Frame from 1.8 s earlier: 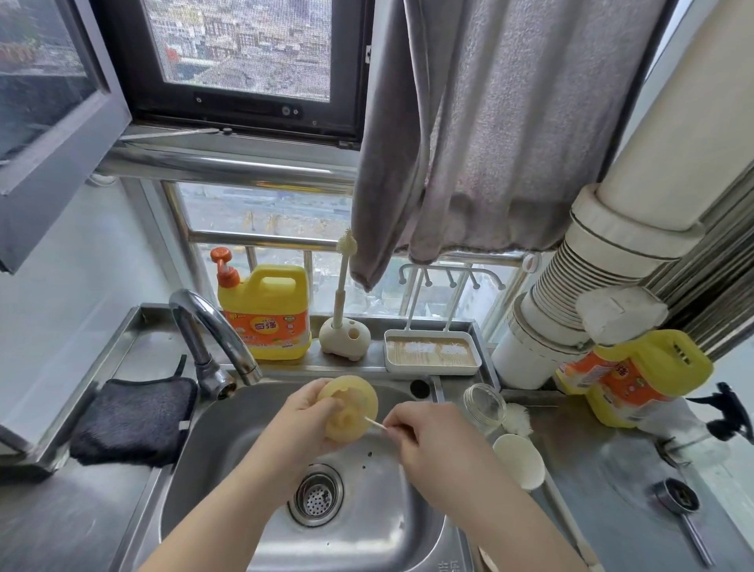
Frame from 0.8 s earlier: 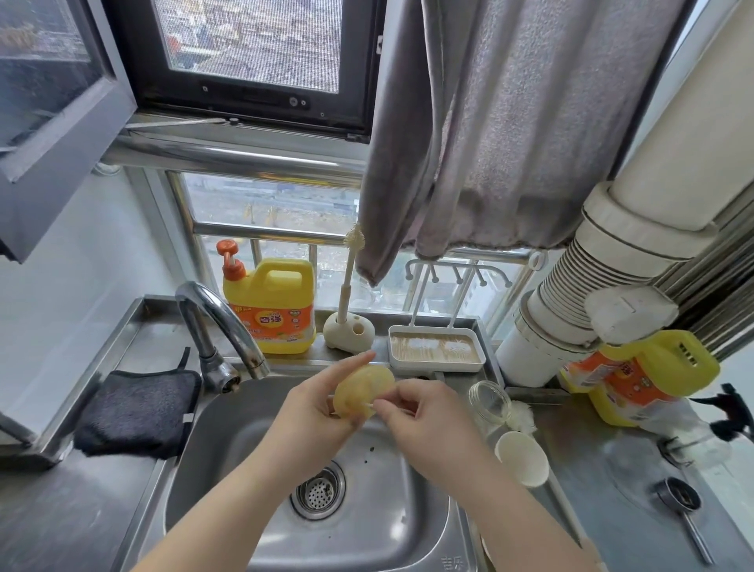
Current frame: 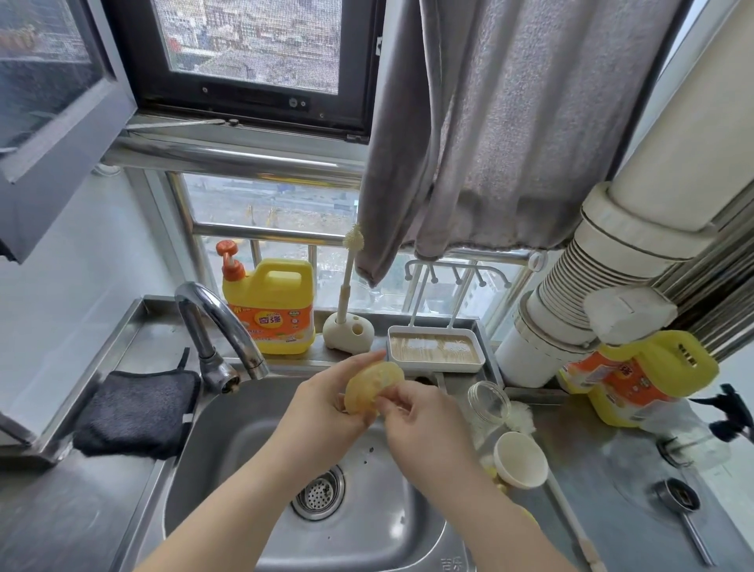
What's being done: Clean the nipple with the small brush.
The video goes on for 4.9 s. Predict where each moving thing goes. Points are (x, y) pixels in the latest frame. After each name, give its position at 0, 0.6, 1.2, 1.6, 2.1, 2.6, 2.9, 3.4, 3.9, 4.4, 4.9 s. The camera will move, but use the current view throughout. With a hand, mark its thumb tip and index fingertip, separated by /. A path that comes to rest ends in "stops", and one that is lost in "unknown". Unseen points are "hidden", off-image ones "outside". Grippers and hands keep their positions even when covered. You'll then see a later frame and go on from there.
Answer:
yellow silicone bottle nipple: (372, 386) (368, 379) (366, 378) (368, 384) (368, 369) (378, 372) (378, 365) (376, 364) (383, 367) (379, 360) (376, 366)
small thin white straw brush: (377, 402) (386, 401) (397, 384) (386, 394) (406, 374) (381, 380) (367, 392) (367, 394) (372, 388) (366, 387) (394, 387)
left hand: (372, 413)/(387, 353) (370, 410)/(382, 341) (358, 400)/(381, 342) (361, 387)/(378, 362) (361, 380)/(369, 339) (365, 369)/(384, 343) (363, 367)/(386, 348) (358, 367)/(384, 355) (367, 372)/(394, 359) (356, 362)/(377, 340) (360, 378)/(377, 333)
right hand: (377, 392)/(370, 397) (394, 398)/(389, 396) (444, 424)/(431, 411) (410, 400)/(399, 407) (416, 379)/(409, 380) (391, 376)/(382, 376) (375, 389)/(364, 385) (373, 396)/(361, 396) (379, 381)/(365, 376) (370, 379)/(356, 372) (405, 374)/(395, 376)

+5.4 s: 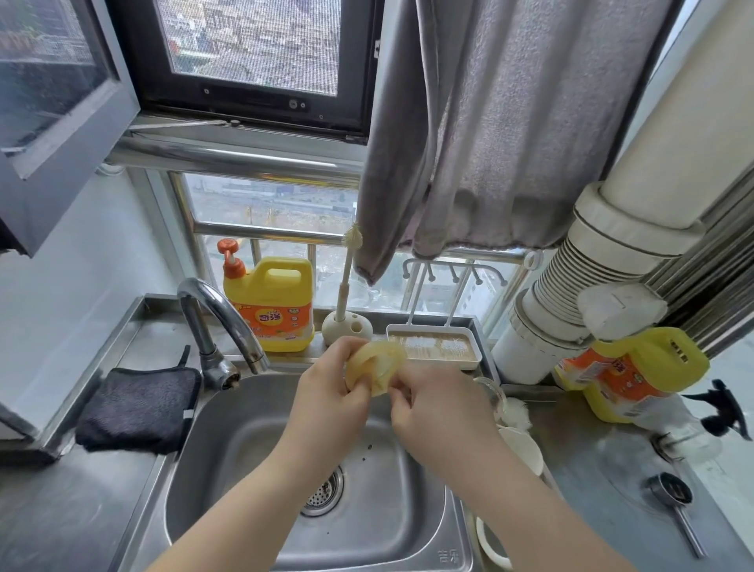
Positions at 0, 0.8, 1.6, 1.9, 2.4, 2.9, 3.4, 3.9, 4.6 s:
yellow silicone bottle nipple: (376, 364) (372, 385) (375, 388) (377, 389) (382, 397) (382, 394) (384, 390) (378, 395) (446, 462)
small thin white straw brush: (388, 383) (382, 407) (379, 418) (381, 417) (393, 417) (386, 418) (393, 414) (388, 423) (575, 539)
left hand: (361, 384)/(381, 359) (369, 395)/(387, 356) (360, 379)/(378, 369) (370, 406)/(385, 367) (358, 408)/(402, 372) (376, 382)/(378, 381) (365, 401)/(389, 365) (360, 402)/(381, 377) (437, 465)/(446, 450)
right hand: (392, 375)/(392, 387) (384, 392)/(377, 395) (382, 408)/(382, 419) (383, 413)/(388, 431) (400, 412)/(400, 429) (384, 407)/(382, 414) (403, 408)/(399, 418) (389, 419)/(390, 432) (566, 496)/(563, 496)

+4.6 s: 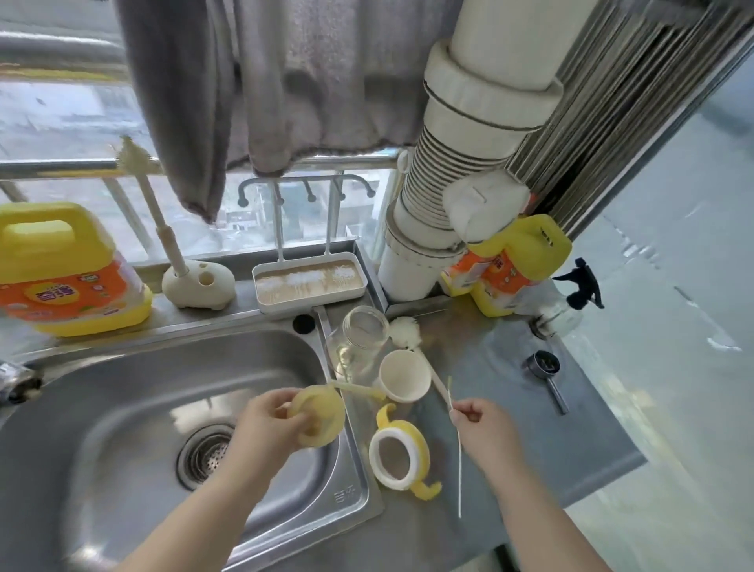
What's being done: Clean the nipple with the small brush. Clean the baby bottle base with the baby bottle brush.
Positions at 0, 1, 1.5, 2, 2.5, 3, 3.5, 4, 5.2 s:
yellow silicone bottle nipple: (319, 415) (361, 372) (377, 314) (371, 321) stops
small thin white straw brush: (456, 448) (435, 463) stops
white cup-shaped baby bottle base: (404, 375) (404, 375) (404, 375) (404, 375) (404, 375) (404, 375) (411, 372) (350, 364) (325, 378)
long white baby bottle brush: (439, 386) (439, 386) (439, 386) (439, 386) (439, 386) (439, 386) (439, 386) (439, 386) (424, 361)
left hand: (312, 420)/(318, 402) (357, 371)/(359, 362) (353, 338)/(350, 314) (360, 351)/(355, 322) (358, 349)/(359, 316) (355, 353)/(352, 330) (357, 392)/(362, 371) (366, 414)/(343, 324) (346, 419)/(321, 350)
right hand: (450, 407)/(448, 406) (380, 372)/(384, 364) (390, 318)/(389, 317) (381, 321)/(381, 302) (387, 321)/(389, 298) (398, 323)/(402, 313) (436, 369)/(429, 366) (379, 357)/(369, 355) (425, 361)/(426, 352)

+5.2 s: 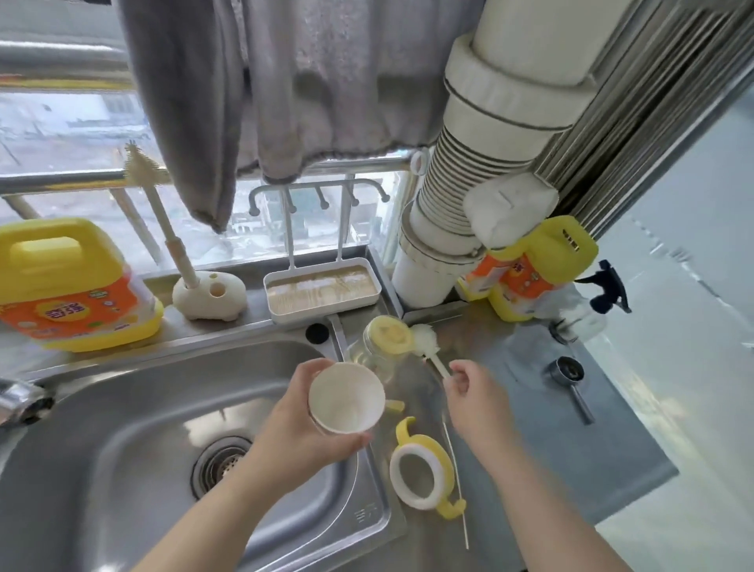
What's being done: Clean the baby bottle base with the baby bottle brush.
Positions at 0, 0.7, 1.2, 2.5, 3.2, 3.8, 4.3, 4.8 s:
white cup-shaped baby bottle base: (346, 399) (369, 366) (173, 403) outside outside outside outside outside
long white baby bottle brush: (444, 372) (473, 376) (453, 388) (368, 372) (81, 418) (117, 421) (376, 343) (140, 422)
left hand: (369, 440)/(340, 367) (392, 411)/(355, 332) (251, 424)/(220, 323) (125, 441)/(87, 326) (118, 429)/(37, 314) (129, 454)/(86, 329) (127, 453)/(114, 333) (128, 458)/(114, 342)
right hand: (447, 373)/(447, 362) (453, 377)/(455, 359) (304, 374)/(226, 348) (182, 420)/(102, 415) (79, 429)/(41, 431) (111, 429)/(106, 430) (227, 383)/(132, 379) (145, 431)/(128, 417)

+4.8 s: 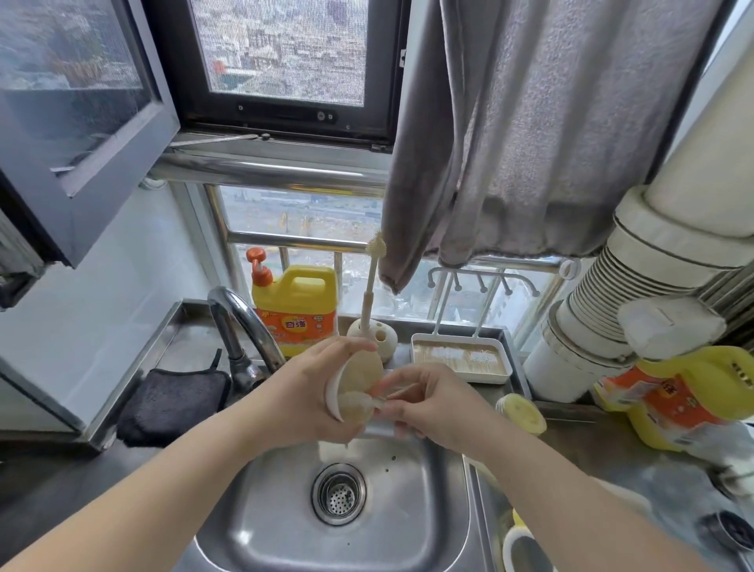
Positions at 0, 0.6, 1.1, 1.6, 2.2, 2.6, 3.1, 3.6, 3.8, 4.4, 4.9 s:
white cup-shaped baby bottle base: (355, 384) (354, 385) (355, 374) (357, 375) (349, 368) (347, 368) (362, 358) (361, 394) (359, 394) (372, 347) (369, 343)
long white baby bottle brush: (365, 405) (549, 428) (371, 391) (373, 380) (366, 383) (446, 479) (366, 385) (654, 509) (649, 504) (379, 399) (386, 382)
left hand: (368, 421)/(385, 347) (370, 430)/(378, 343) (375, 413)/(381, 335) (371, 414)/(382, 336) (364, 402)/(372, 328) (366, 409)/(364, 317) (371, 338)/(375, 316) (389, 404)/(391, 362) (378, 420)/(388, 371) (387, 393)/(395, 319) (387, 384)/(392, 318)
right hand: (372, 410)/(369, 397) (394, 386)/(397, 402) (377, 390)/(395, 419) (381, 384)/(398, 411) (377, 387)/(391, 412) (363, 398)/(355, 430) (380, 388)/(376, 418) (380, 396)/(422, 441) (391, 400)/(423, 439) (393, 396)/(392, 430) (392, 385)/(395, 413)

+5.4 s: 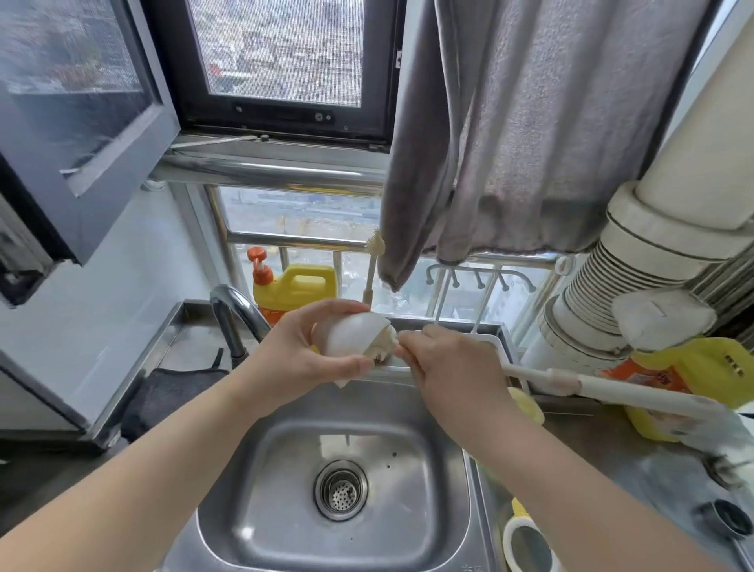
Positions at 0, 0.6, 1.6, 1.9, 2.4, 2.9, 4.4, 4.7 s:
white cup-shaped baby bottle base: (357, 342) (337, 343) (327, 330) (329, 326) (326, 337) (335, 334) (354, 336) (357, 337)
long white baby bottle brush: (536, 377) (526, 390) (598, 477) (344, 374) (440, 452) (524, 378) (567, 458) (573, 478)
left hand: (375, 370)/(376, 315) (358, 366)/(356, 310) (351, 355)/(344, 305) (347, 354)/(344, 302) (345, 353)/(343, 307) (355, 361)/(346, 312) (380, 353)/(361, 279) (377, 362)/(355, 287)
right hand: (404, 345)/(413, 362) (388, 349)/(396, 369) (358, 361)/(352, 391) (343, 373)/(346, 403) (344, 367)/(340, 400) (388, 336)/(395, 351) (378, 352)/(394, 391) (381, 357)/(389, 385)

